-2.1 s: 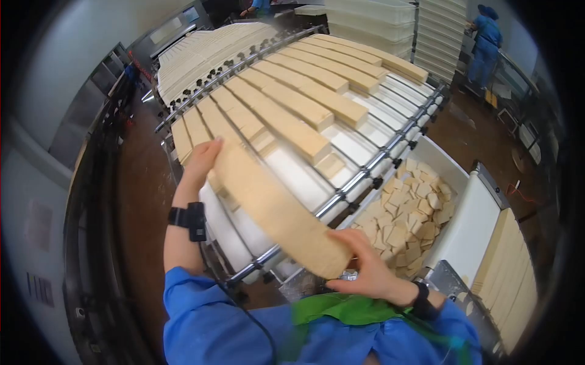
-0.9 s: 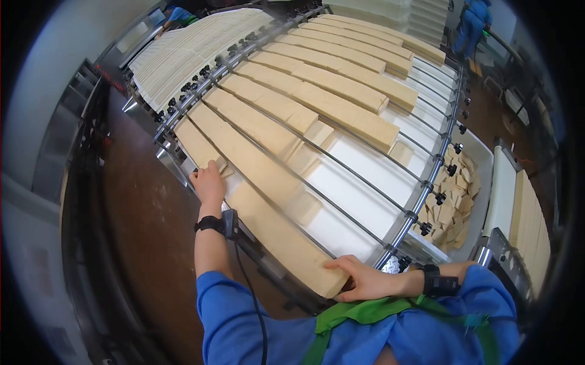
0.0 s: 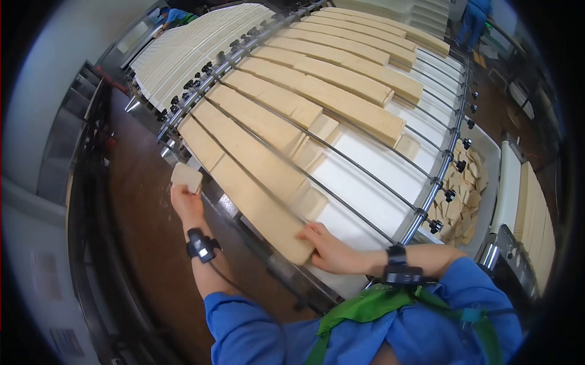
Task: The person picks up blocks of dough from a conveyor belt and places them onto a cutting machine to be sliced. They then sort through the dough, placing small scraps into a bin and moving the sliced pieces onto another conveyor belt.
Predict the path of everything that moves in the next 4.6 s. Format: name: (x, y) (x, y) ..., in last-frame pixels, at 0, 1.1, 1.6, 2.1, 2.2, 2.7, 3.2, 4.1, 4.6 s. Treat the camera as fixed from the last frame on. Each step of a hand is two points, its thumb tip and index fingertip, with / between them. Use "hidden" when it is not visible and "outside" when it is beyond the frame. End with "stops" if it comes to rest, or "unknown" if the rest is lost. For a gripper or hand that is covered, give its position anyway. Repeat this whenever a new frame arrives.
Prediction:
long dough block: (261, 210) (262, 210) (254, 200) (234, 184) (235, 181) (230, 177) stops
long dough block: (523, 201) (523, 201) (523, 201) (523, 201) (523, 201) (523, 201) (528, 197) (513, 188) (513, 190)
small rounded dough scrap: (186, 177) (379, 229) (457, 208) hidden hidden hidden hidden hidden hidden
small square dough scrap: hidden hidden hidden hidden hidden (331, 208) (366, 188) (415, 156) (415, 156)
left hand: (182, 183)/(180, 173) (311, 259)/(309, 248) (310, 252)/(289, 221) (299, 247)/(278, 212) (301, 246)/(289, 220) (379, 218)/(369, 200) (526, 189)/(531, 176) (510, 148)/(508, 147) (513, 155)/(509, 151)
right hand: (313, 256)/(298, 234) (384, 232)/(390, 223) (462, 210)/(467, 204) (490, 202)/(499, 190) (501, 217)/(508, 206) (518, 238)/(528, 234) (519, 233)/(530, 229) (516, 228)/(528, 214) (514, 228)/(527, 214)

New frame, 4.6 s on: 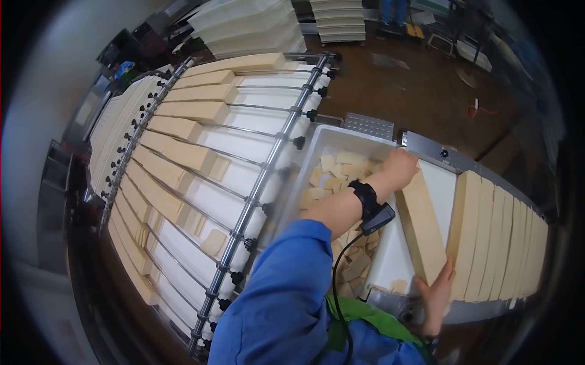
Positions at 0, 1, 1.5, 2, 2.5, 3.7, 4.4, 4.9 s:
long dough block: (422, 224) (239, 246) (211, 257) (190, 249) (200, 237) (159, 220) stops
long dough block: (464, 233) (464, 233) (464, 233) (464, 233) (464, 233) (464, 233) (466, 236) (448, 228)
small square dough scrap: (213, 242) (213, 242) (213, 242) (213, 242) (213, 242) (216, 229) hidden hidden
left hand: (416, 171)/(410, 165) (159, 203)/(171, 203) (163, 221)/(163, 221) (148, 214)/(142, 199) (156, 215)/(144, 197) (217, 236)/(211, 216) (451, 220)/(465, 199) (447, 172)/(446, 165)
right hand: (422, 282)/(452, 257) (274, 321)/(269, 280) (202, 306)/(201, 280) (206, 290)/(196, 266) (205, 275)/(191, 256) (350, 280)/(362, 268) (444, 291)/(467, 286) (446, 284)/(469, 268)

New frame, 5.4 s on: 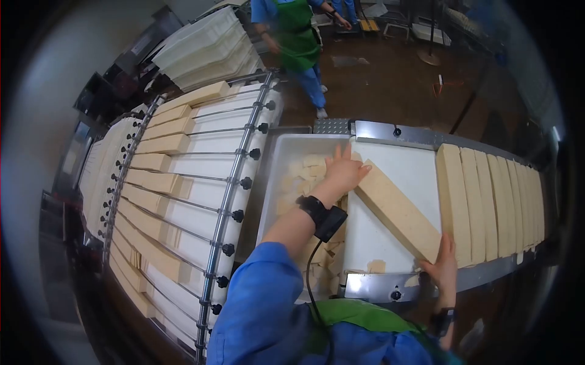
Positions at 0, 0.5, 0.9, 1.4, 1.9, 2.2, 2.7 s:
long dough block: (399, 212) (389, 207) (234, 165) (175, 167) (156, 170) (171, 173) hidden
thin dough scrap: hidden hidden hidden (237, 181) (225, 163) hidden hidden
left hand: (366, 165)/(358, 163) (348, 165)/(340, 165) (201, 146)/(211, 153) (183, 165)/(176, 158) (214, 186)/(210, 175) (272, 191)/(271, 178) (459, 260)/(467, 246)
right hand: (424, 264)/(446, 231) (420, 250)/(438, 219) (278, 187)/(279, 148) (213, 172)/(218, 148) (234, 164)/(237, 159) (326, 219)/(333, 205) (454, 265)/(474, 257)

